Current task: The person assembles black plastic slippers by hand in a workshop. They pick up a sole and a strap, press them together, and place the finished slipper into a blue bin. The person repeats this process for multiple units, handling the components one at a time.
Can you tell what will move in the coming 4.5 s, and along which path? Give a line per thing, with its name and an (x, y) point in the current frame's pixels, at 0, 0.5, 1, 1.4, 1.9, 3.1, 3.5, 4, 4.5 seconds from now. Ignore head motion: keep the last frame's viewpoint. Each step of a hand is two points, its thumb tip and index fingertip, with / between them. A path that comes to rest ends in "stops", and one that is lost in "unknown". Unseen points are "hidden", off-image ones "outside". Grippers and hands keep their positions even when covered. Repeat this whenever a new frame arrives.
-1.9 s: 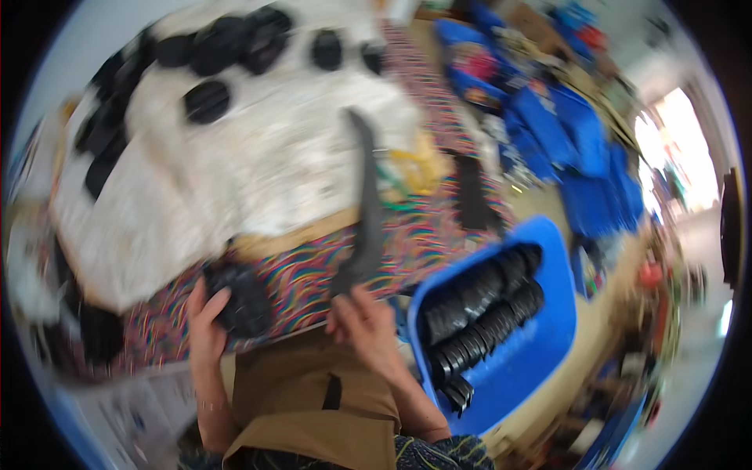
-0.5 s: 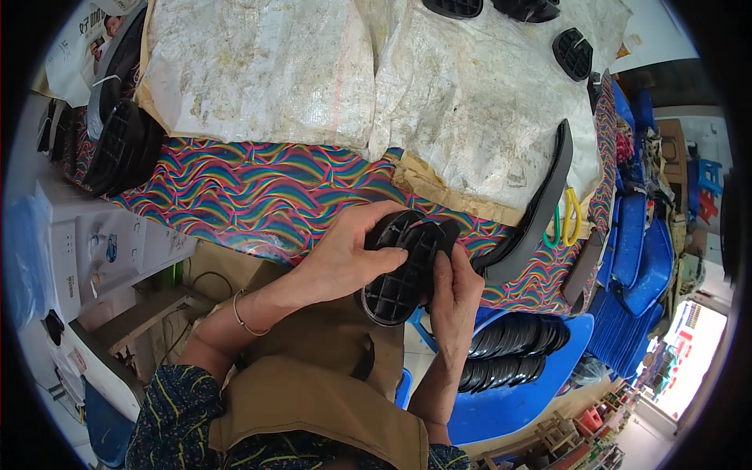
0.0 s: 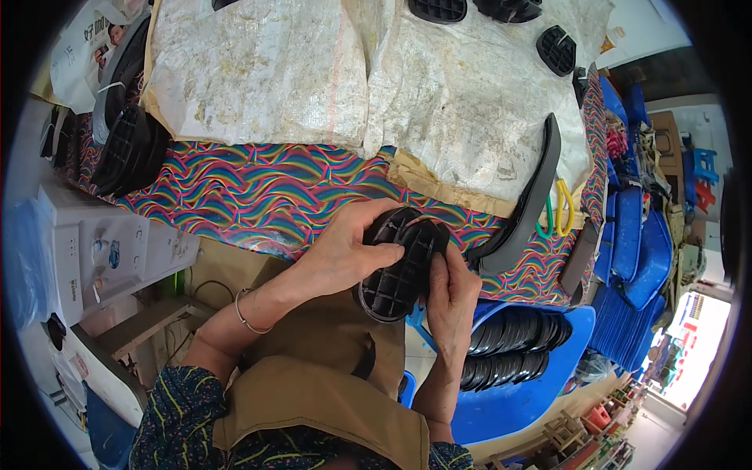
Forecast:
black plastic heel sole with grid ribs: (397, 268) (393, 268) (402, 268) (408, 264) (411, 226) (328, 213) (333, 234) (338, 253) (348, 253)
curved black strap: (442, 244) (439, 248) (442, 266) (437, 272) (430, 265) (343, 210) (348, 228) (359, 253) (362, 247)
left hand: (403, 255)/(415, 226) (403, 249)/(414, 228) (410, 241)/(421, 220) (406, 237)/(415, 208) (416, 201)/(419, 169) (303, 166)/(344, 152) (346, 243)/(311, 213) (333, 261)/(327, 225) (355, 265)/(378, 210)
right hand: (438, 259)/(436, 237) (436, 264)/(431, 240) (431, 298)/(422, 286) (422, 304)/(417, 291) (422, 284)/(444, 256) (387, 248)/(406, 214) (373, 266)/(379, 225) (400, 271)/(393, 241) (395, 265)/(393, 237)

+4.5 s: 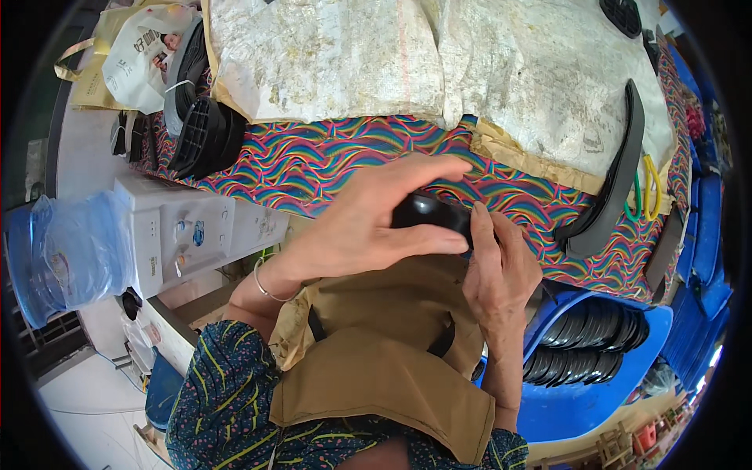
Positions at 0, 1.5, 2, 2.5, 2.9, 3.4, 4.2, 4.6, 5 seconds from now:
black plastic heel sole with grid ribs: (429, 220) (437, 216) (441, 210) (455, 220) (452, 216) (450, 216) (423, 310) (405, 334) (419, 311)
curved black strap: (444, 215) (472, 252) (469, 238) (471, 232) (468, 222) (466, 224) (485, 288) (452, 300) (447, 261)
left hand: (436, 233)/(459, 176) (429, 259)/(438, 193) (434, 243)/(447, 170) (422, 228)/(478, 216) (414, 202)/(485, 208) (418, 210)/(482, 209) (436, 313)/(459, 286) (406, 324)/(430, 282) (416, 294)/(426, 233)
right hand: (479, 236)/(476, 204) (483, 257)/(489, 249) (480, 238)/(482, 235) (487, 223)/(485, 228) (487, 219)/(485, 224) (488, 215)/(486, 222) (517, 300)/(523, 298) (524, 342)/(533, 320) (507, 326)/(515, 307)

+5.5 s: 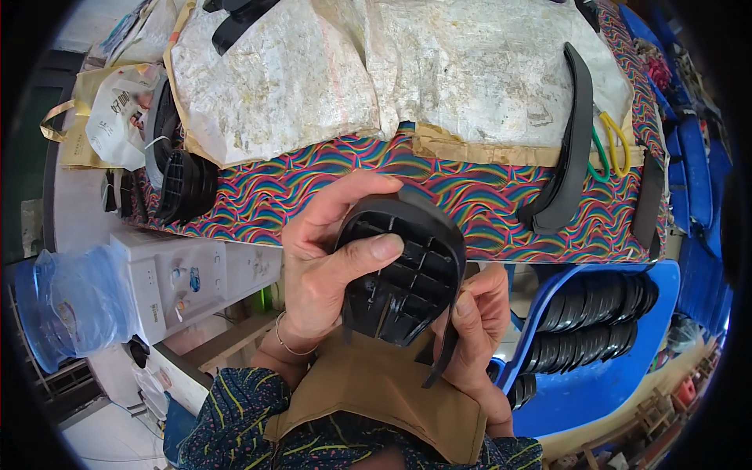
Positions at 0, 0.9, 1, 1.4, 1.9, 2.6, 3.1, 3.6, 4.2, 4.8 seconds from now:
black plastic heel sole with grid ribs: (399, 270) (459, 226) (456, 226) (448, 230) (448, 224) (467, 231) (468, 238) (524, 238) (525, 230) (508, 244)
curved black strap: (411, 208) (476, 154) (476, 154) (473, 159) (459, 152) (471, 177) (472, 179) (530, 170) (535, 170) (522, 184)
left hand: (397, 245)/(388, 180) (464, 202)/(454, 137) (463, 200)/(451, 138) (456, 206)/(436, 146) (443, 196)/(419, 138) (458, 211)/(437, 156) (469, 215)/(457, 156) (444, 185)/(493, 157) (475, 224)/(486, 187) (486, 208)/(482, 184)
right hand: (462, 293)/(470, 287) (494, 262)/(492, 218) (490, 260)/(498, 217) (488, 277)/(496, 232) (552, 275)/(501, 218) (520, 244)/(500, 211) (513, 223)/(501, 207) (590, 237)/(558, 209) (582, 244)/(567, 208) (563, 249)/(533, 237)

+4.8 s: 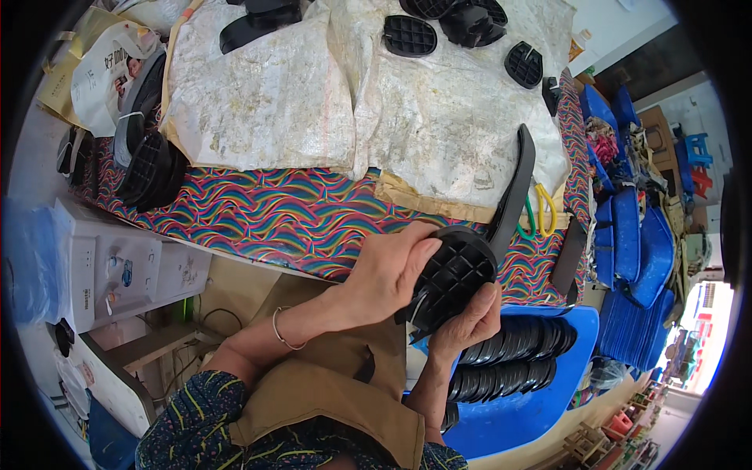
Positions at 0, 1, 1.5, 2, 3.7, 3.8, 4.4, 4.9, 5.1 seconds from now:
black plastic heel sole with grid ribs: (449, 277) (400, 264) (365, 312) (375, 296) (418, 254) (417, 258) (412, 264) (410, 262) (411, 258)
curved black strap: (465, 233) (413, 221) (394, 273) (401, 253) (423, 245) (423, 249) (414, 256) (413, 253) (416, 249)
left hand: (437, 247)/(435, 229) (404, 258)/(415, 209) (382, 310)/(416, 255) (388, 281)/(404, 229) (400, 265)/(434, 205) (400, 264)/(432, 205) (389, 260)/(422, 209) (399, 265)/(413, 192) (407, 257)/(414, 204)
right hand: (493, 285)/(467, 275) (445, 283)/(433, 261) (406, 286)/(402, 269) (425, 278)/(421, 253) (445, 276)/(456, 258) (445, 281)/(457, 263) (416, 270)/(425, 243) stops

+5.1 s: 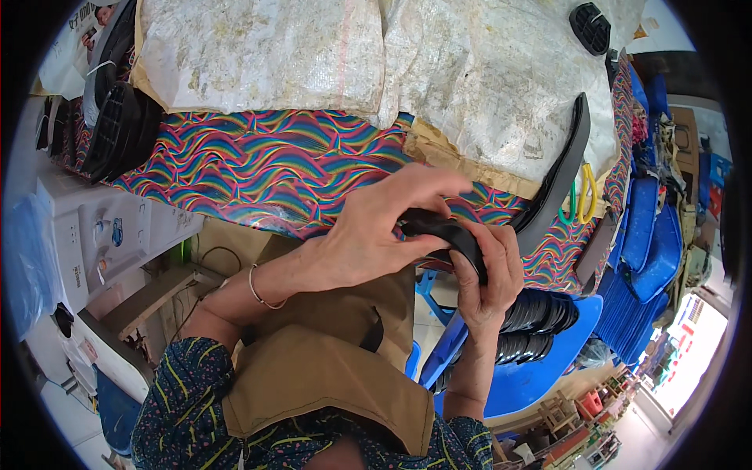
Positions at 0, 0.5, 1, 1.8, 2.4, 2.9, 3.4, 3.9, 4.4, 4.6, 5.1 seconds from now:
black plastic heel sole with grid ribs: (444, 242) (463, 241) (462, 235) (476, 229) (472, 228) (464, 230) (453, 221) (454, 223) (450, 210) stops
curved black strap: (451, 231) (472, 224) (472, 212) (487, 210) (474, 223) (467, 225) (460, 211) (461, 213) (459, 202) stops
left hand: (439, 241)/(459, 179) (448, 228)/(455, 200) (438, 211)/(433, 200) (451, 223)/(496, 185) (447, 227)/(489, 213) (444, 233)/(485, 225) (453, 220)/(476, 210) (457, 219)/(488, 211) (450, 212)/(476, 199) (455, 212)/(480, 202) (464, 216)/(485, 206)
right hand: (447, 251)/(467, 221) (457, 243)/(480, 216) (470, 229)/(483, 207) (504, 255)/(508, 226) (475, 234)/(496, 214) (452, 233)/(476, 226) (450, 223)/(474, 231) (450, 219)/(470, 240) (445, 214)/(467, 232) stops

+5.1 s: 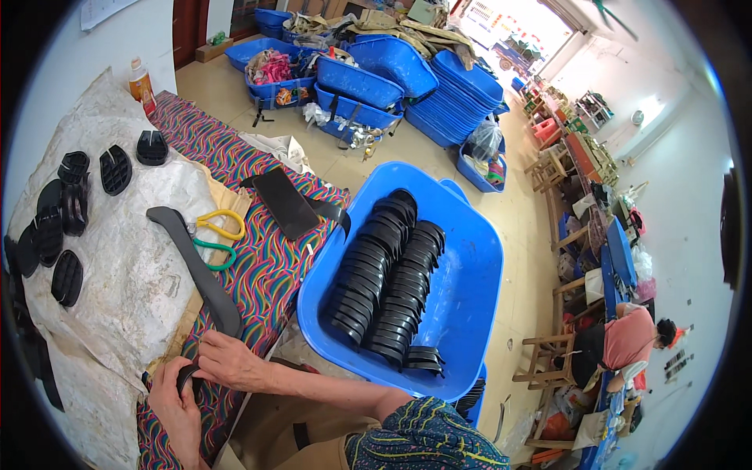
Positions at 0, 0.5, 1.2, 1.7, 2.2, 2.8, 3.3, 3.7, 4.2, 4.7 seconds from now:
black plastic heel sole with grid ribs: (190, 378) (189, 382) (196, 390) (194, 395) (172, 388) (178, 390) (204, 435) (217, 456) (189, 427) (197, 357)
curved black strap: (186, 371) (184, 373) (194, 383) (191, 389) (169, 385) (170, 386) (192, 425) (217, 447) (164, 399) (165, 324)
left hand: (187, 379)/(183, 363) (184, 384)/(181, 365) (185, 382)/(187, 369) (183, 384)/(184, 372) (169, 385)/(161, 370) (173, 385)/(166, 372) (201, 427)/(189, 417) (206, 468)/(201, 459) (197, 455)/(198, 456) (148, 390)/(141, 353)
right hand: (203, 375)/(212, 366) (202, 375)/(209, 366) (214, 386)/(230, 378) (214, 393)/(234, 382) (178, 379)/(191, 359) (184, 378)/(190, 369) (223, 419)/(222, 411) (244, 446)/(238, 442) (180, 380)/(188, 414) (209, 333)/(191, 326)

